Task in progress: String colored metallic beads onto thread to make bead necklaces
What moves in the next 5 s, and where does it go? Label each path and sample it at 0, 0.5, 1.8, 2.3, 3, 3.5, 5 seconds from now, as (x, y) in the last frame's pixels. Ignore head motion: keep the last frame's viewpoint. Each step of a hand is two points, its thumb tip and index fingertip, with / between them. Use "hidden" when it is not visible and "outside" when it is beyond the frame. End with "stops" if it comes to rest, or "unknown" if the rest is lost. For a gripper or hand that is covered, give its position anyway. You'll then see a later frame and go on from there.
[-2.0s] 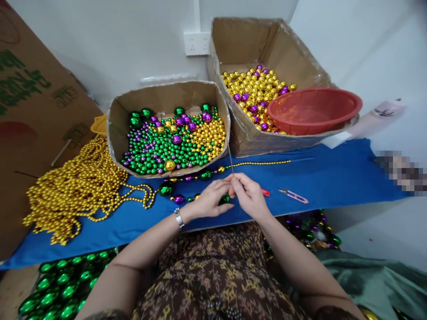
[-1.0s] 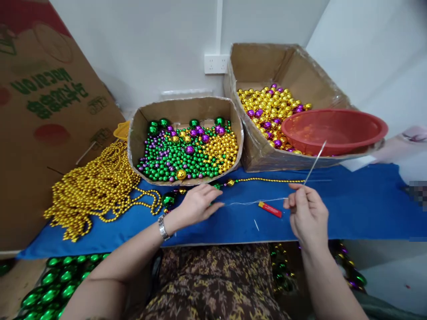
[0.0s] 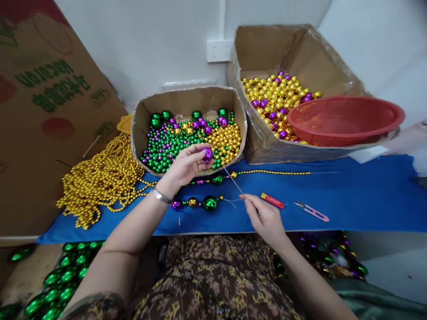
long beading needle: (233, 180) (229, 183) (228, 195) (231, 180) (230, 179) (227, 180) (232, 177)
large purple bead: (207, 155) (209, 168) (215, 185) (242, 191) (241, 191) (238, 192) (242, 190)
small green bead: hidden hidden hidden hidden (213, 157) (213, 164) (234, 179)
left hand: (206, 151)/(210, 145) (210, 171)/(213, 158) (222, 191)/(220, 179) (207, 151)/(210, 149) (212, 155)/(214, 151) (211, 162)/(212, 159) (204, 166)/(207, 167)

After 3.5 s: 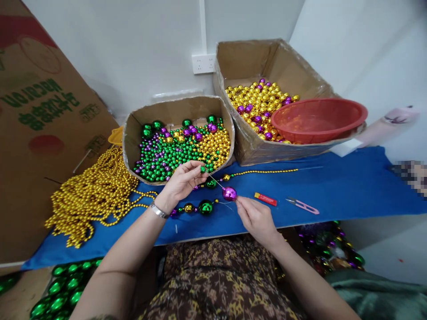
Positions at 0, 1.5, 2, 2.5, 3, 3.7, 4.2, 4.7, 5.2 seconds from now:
long beading needle: (219, 184) (224, 180) (222, 181) (221, 181) (215, 186) stops
small green bead: (204, 169) (226, 182) (224, 183) (224, 183) (218, 188) (216, 191) (215, 191) (215, 192) (214, 188)
large gold bead: hidden hidden hidden hidden (182, 172) (197, 178) (197, 180) (198, 181) (203, 180)
left hand: (202, 168)/(203, 164) (197, 172)/(200, 172) (196, 173)/(199, 172) (195, 165)/(197, 163) (189, 176)/(190, 169) (203, 184)/(200, 171) (202, 185)/(203, 171) (201, 185)/(206, 171) (207, 184)/(207, 170)

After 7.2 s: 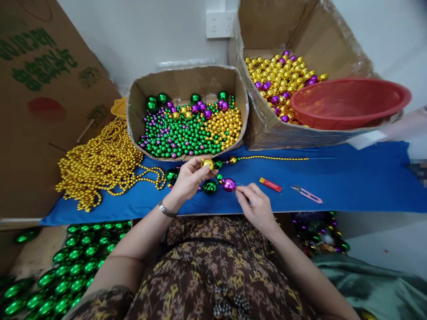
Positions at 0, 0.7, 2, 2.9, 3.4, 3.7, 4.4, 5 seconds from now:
long beading needle: (218, 176) (215, 170) hidden hidden (226, 186) (225, 184) (228, 181) (232, 170)
large purple bead: (229, 185) (229, 180) hidden hidden (238, 195) (237, 195) (233, 192) (239, 187)
small green bead: (220, 177) (219, 172) hidden hidden (229, 187) (227, 186) (229, 182) (235, 176)
large gold bead: (207, 165) (205, 159) (244, 204) (244, 201) (216, 175) (214, 174) (224, 173) (229, 167)
left hand: (210, 166)/(211, 158) (209, 163)/(211, 151) (249, 216)/(250, 191) (248, 210)/(246, 189) (219, 177)/(218, 169) (217, 177)/(216, 168) (223, 172)/(226, 160) (208, 147)/(209, 147)
right hand: (238, 192)/(234, 190) (238, 187)/(233, 184) (248, 206)/(244, 203) (248, 204)/(243, 203) (248, 202)/(245, 201) (247, 203)/(243, 202) (238, 197)/(237, 184) (245, 196)/(245, 182)

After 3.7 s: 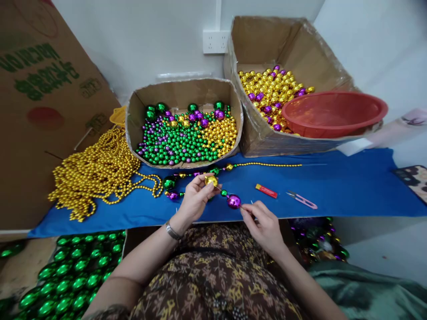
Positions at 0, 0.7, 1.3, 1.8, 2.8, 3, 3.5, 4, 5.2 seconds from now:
long beading needle: (222, 191) (225, 188) (228, 177) (219, 176) (228, 179) (244, 170) (256, 164) (332, 152) (283, 160)
multicolored bead strand: (173, 194) (173, 194) (173, 194) (173, 194) (173, 194) (173, 194) (191, 192) (180, 194) (179, 187)
large purple bead: (234, 202) (230, 198) (235, 194) (231, 195) (231, 197) (232, 195) hidden hidden (197, 183)
small green bead: (223, 193) (226, 189) (232, 183) (226, 186) (232, 194) hidden hidden hidden (206, 184)
large gold bead: (211, 181) (220, 180) (226, 174) (219, 176) (228, 189) (236, 188) (228, 190) (222, 191) (213, 185)
small purple bead: hidden hidden hidden (208, 162) (230, 185) (228, 185) (226, 186) stops
left hand: (214, 184)/(213, 176) (220, 179)/(222, 168) (205, 154)/(206, 155) (206, 159)/(210, 156) (230, 177)/(229, 179) (247, 164)/(244, 167) (247, 206)/(248, 198) (229, 197)/(220, 189) (173, 106)/(170, 104)
right hand: (243, 210)/(240, 209) (235, 204)/(234, 191) (242, 202)/(241, 189) (239, 204)/(237, 190) (244, 195)/(239, 185) (242, 187)/(236, 178) (255, 180)/(245, 177) (310, 170)/(301, 171) (271, 183)/(265, 178)

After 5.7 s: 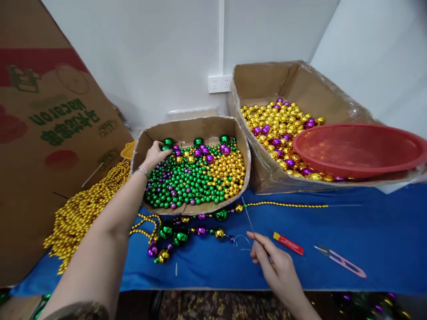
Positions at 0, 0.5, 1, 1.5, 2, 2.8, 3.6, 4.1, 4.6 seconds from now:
long beading needle: (248, 216) (227, 220) (233, 226) (234, 233) (231, 216) (234, 210) (233, 221) (239, 227) (245, 230)
large green bead: (164, 149) (200, 208) (207, 217) (219, 228) (245, 237) (249, 233) (242, 234) (247, 237) (251, 247)
small gold bead: hidden hidden hidden hidden hidden (223, 192) (229, 220) (239, 229) hidden
left hand: (173, 150)/(165, 147) (194, 197)/(204, 189) (202, 206)/(211, 195) (220, 229)/(223, 206) (214, 202)/(218, 194) (220, 191)/(224, 186) (231, 221)/(227, 211) (236, 221)/(236, 220) (241, 227)/(244, 224)
right hand: (256, 244)/(247, 233) (252, 251)/(239, 238) (258, 253)/(245, 240) (252, 250)/(241, 241) (257, 251)/(248, 244) (261, 249)/(252, 244) (255, 249)/(248, 244) (258, 243)/(255, 252) (255, 242)/(247, 231)

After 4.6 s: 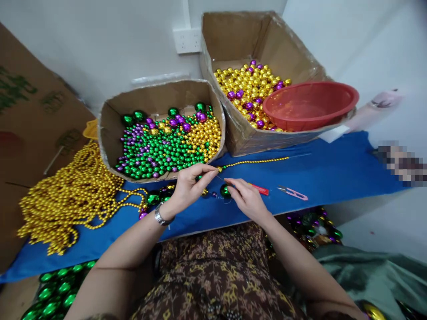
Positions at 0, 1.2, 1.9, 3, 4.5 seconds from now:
long beading needle: (220, 176) (217, 174) (226, 165) (215, 172) (210, 178)
large green bead: (226, 191) (226, 202) stops
large gold bead: (167, 130) (168, 134) (172, 130) (190, 157) (190, 157)
large purple bead: (186, 127) (186, 127) (186, 127) (186, 128) (193, 159)
left hand: (216, 173)/(219, 172) (173, 142)/(171, 141) (177, 132)/(174, 126) (192, 131)/(191, 126) (190, 153)/(191, 152)
right hand: (230, 187)/(223, 181) (228, 188)/(223, 188) (233, 182)/(227, 181) (228, 187)/(221, 186) (226, 193)/(220, 195)

